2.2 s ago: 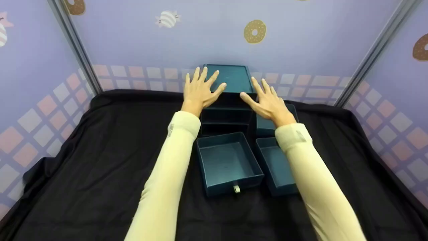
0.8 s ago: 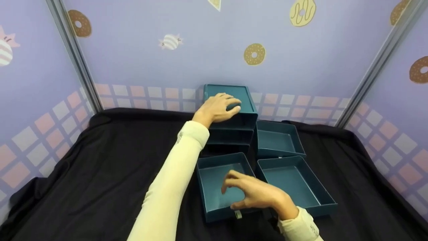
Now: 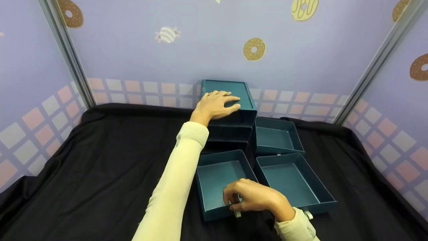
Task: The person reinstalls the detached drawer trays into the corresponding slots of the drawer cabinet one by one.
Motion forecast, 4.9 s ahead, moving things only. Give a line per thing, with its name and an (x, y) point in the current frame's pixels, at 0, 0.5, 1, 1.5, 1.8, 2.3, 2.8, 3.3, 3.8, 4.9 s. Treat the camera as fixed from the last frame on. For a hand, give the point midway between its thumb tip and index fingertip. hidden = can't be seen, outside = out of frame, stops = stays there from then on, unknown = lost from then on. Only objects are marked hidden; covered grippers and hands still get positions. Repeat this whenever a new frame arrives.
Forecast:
teal drawer tray: (227, 185) (226, 182) (230, 177) (230, 173) (230, 170) (231, 167) (231, 166) (230, 166) (230, 163) (229, 156)
right hand: (228, 204) (229, 200) (231, 192) (229, 189) (229, 186) (227, 181) (225, 178) (227, 176) (227, 179) (224, 169)

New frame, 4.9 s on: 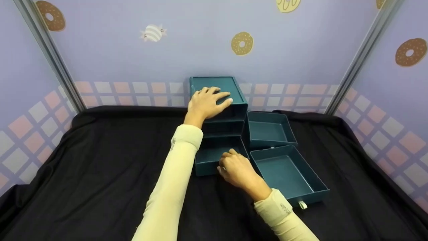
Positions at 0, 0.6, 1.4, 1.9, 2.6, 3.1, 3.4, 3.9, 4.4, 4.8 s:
teal drawer tray: (221, 153) (217, 150) (216, 147) (218, 145) (218, 142) (218, 141) (219, 141) (214, 141) stops
right hand: (218, 166) (213, 159) (211, 151) (207, 150) (202, 154) (202, 152) (202, 151) (203, 153) (243, 167) (272, 186)

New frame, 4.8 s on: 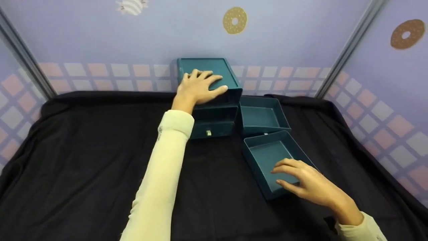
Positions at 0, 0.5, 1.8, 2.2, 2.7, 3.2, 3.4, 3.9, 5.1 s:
teal drawer tray: (281, 165) (282, 165) (274, 164) (247, 157) (226, 144) (221, 141) (220, 142) (218, 137) (215, 131)
right hand: (270, 176) (283, 184) (268, 187) (240, 177) (215, 165) (208, 161) (207, 160) (206, 155) (204, 141)

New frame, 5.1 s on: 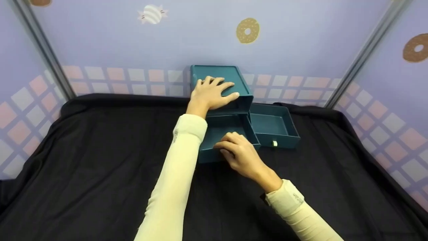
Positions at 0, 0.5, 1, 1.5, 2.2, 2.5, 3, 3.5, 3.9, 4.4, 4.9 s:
teal drawer tray: (225, 136) (227, 134) (226, 132) (225, 131) (226, 129) (225, 128) (225, 126) (225, 124) (225, 123) (224, 122) (220, 121)
right hand: (215, 145) (215, 142) (213, 137) (212, 135) (215, 140) (217, 140) (218, 135) (216, 136) (214, 137) (212, 137) (216, 134)

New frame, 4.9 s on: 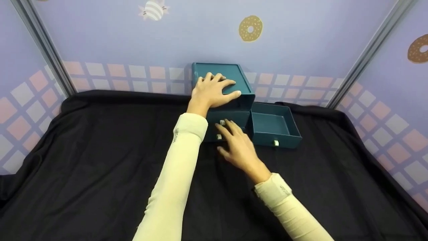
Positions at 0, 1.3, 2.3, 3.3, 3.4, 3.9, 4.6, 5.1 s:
teal drawer tray: (276, 125) (275, 124) (273, 127) (269, 153) (263, 151) (241, 138) (232, 126) (231, 119)
left hand: (235, 85) (224, 83) (217, 80) (213, 78) stops
right hand: (216, 133) (264, 135) (269, 134) (270, 168) (265, 166) (240, 155) (229, 139) (221, 127)

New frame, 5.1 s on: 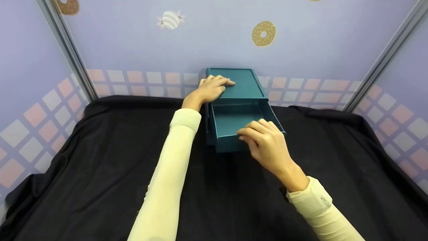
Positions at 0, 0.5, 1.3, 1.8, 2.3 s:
teal drawer tray: (245, 124) (242, 119) (239, 113) (239, 110) (238, 108)
right hand: (235, 132) (232, 123) (231, 110) (231, 107) (232, 106)

